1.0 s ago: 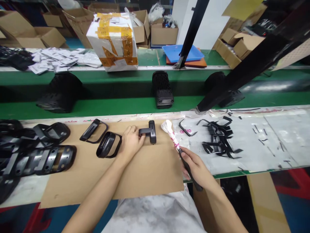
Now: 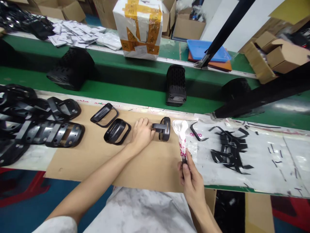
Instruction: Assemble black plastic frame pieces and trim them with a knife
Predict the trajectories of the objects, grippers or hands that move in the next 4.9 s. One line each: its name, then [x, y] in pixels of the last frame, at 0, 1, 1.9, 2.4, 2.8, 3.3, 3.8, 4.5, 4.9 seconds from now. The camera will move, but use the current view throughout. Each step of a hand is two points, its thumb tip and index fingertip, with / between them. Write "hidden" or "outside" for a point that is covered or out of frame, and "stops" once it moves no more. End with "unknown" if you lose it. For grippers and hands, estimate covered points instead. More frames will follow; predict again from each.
black plastic frame with loop handle: [163, 129] [164, 128] [151, 130] [145, 133] [170, 137] [170, 143] [163, 148] [161, 133] [160, 127]
white-wrapped mallet with black handle: [183, 152] [184, 152] [184, 147] [182, 146] [183, 137] [183, 137] [183, 137] [184, 149] [186, 149]
left hand: [152, 128]/[151, 127] [153, 129]/[152, 127] [153, 127]/[156, 128] [158, 139]/[159, 134] [165, 147]/[159, 155] [160, 133]/[155, 132] [160, 132]/[158, 136] [154, 126]/[151, 128] [153, 126]/[150, 127]
right hand: [182, 165]/[183, 150] [181, 165]/[183, 152] [185, 161]/[187, 149] [185, 156]/[183, 147] [175, 156]/[175, 153] [175, 158]/[177, 156] [161, 166]/[165, 164] [179, 151]/[181, 139] [188, 156]/[183, 153]

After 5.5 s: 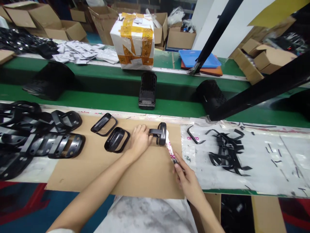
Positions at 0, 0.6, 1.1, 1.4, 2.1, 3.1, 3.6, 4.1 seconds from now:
black plastic frame with loop handle: [159, 133] [161, 134] [156, 132] [149, 142] [163, 133] [88, 133] outside hidden
white-wrapped mallet with black handle: [172, 155] [181, 154] [179, 150] [179, 152] [161, 140] stops
left hand: [150, 134]/[149, 134] [150, 135]/[149, 133] [151, 133]/[150, 134] [156, 133]/[156, 136] [155, 121]/[159, 127] [68, 144]/[78, 134] outside outside
right hand: [177, 165]/[175, 153] [181, 165]/[180, 153] [181, 162]/[180, 150] [183, 156]/[180, 149] [168, 127]/[163, 119] [162, 132]/[161, 129] unknown

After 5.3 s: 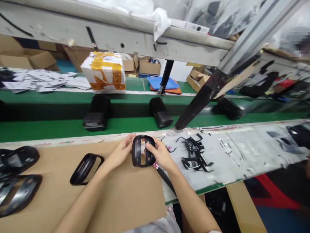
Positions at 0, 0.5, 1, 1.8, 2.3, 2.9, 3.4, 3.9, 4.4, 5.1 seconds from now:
black plastic frame with loop handle: [143, 151] [123, 145] [126, 144] [130, 148] [131, 152] [135, 156] stops
black U-shaped plastic strip: [166, 144] [167, 146] [128, 140] [126, 148] hidden hidden hidden hidden hidden hidden
left hand: [139, 143]/[140, 138] [127, 140]/[126, 140] [126, 142]/[125, 143] [123, 135]/[128, 142] [131, 144]/[130, 141] [132, 141]/[136, 148] [131, 142]/[138, 147] [131, 141]/[136, 147] [136, 152]/[136, 150] [133, 142]/[136, 150]
right hand: [144, 144]/[142, 141] [176, 150]/[173, 150] [134, 151]/[129, 151] [133, 159]/[127, 156] [140, 146]/[141, 143] [141, 145]/[141, 145] [141, 145]/[144, 146] [142, 146]/[144, 148] [142, 146]/[142, 144] [142, 148]/[138, 142]

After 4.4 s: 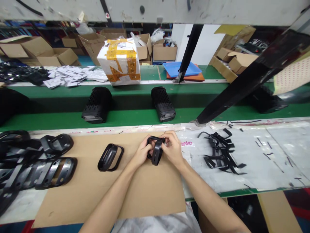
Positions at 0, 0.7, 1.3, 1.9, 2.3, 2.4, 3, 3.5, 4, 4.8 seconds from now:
left hand: [155, 146]/[154, 144] [151, 136]/[154, 143] [154, 138]/[155, 142] [153, 137]/[153, 146] [151, 137]/[151, 146] [152, 139]/[151, 147] [154, 140]/[156, 146] [153, 138]/[155, 143] [151, 136]/[153, 144] [153, 138]/[154, 147]
right hand: [161, 140]/[160, 138] [160, 142]/[156, 136] [159, 143]/[156, 135] [160, 144]/[156, 137] [160, 143]/[154, 137] [158, 145]/[154, 139] [161, 141]/[158, 139] [159, 140]/[158, 137] [159, 142]/[156, 139] [159, 142]/[159, 142]

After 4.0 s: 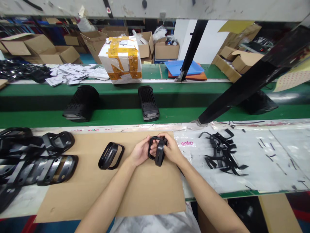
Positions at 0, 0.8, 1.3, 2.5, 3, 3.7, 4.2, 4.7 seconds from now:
black plastic frame with loop handle: [158, 150] [161, 152] [161, 148] [156, 147] [157, 149] [161, 149] [163, 148] [147, 155]
left hand: [152, 135]/[154, 143] [153, 138]/[154, 146] [155, 139]/[158, 140] [153, 135]/[154, 136] [152, 136]/[152, 142] [154, 137]/[156, 145] [155, 152]/[154, 155] unknown
right hand: [160, 142]/[157, 138] [160, 142]/[159, 142] [163, 139]/[163, 138] [160, 138]/[158, 136] [160, 140]/[157, 137] [165, 139]/[162, 138] [163, 144]/[162, 138] [161, 149]/[162, 133]

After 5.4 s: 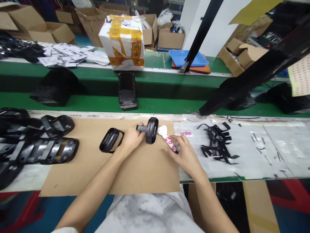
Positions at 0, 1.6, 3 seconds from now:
black plastic frame with loop handle: [149, 130] [157, 131] [152, 136]
white-wrapped mallet with black handle: [173, 147] [180, 148] [170, 148]
left hand: [144, 130]/[145, 133] [148, 132]/[146, 131] [152, 136]/[154, 139]
right hand: [167, 148]/[168, 138] [180, 152]/[181, 142] [161, 154]/[161, 148]

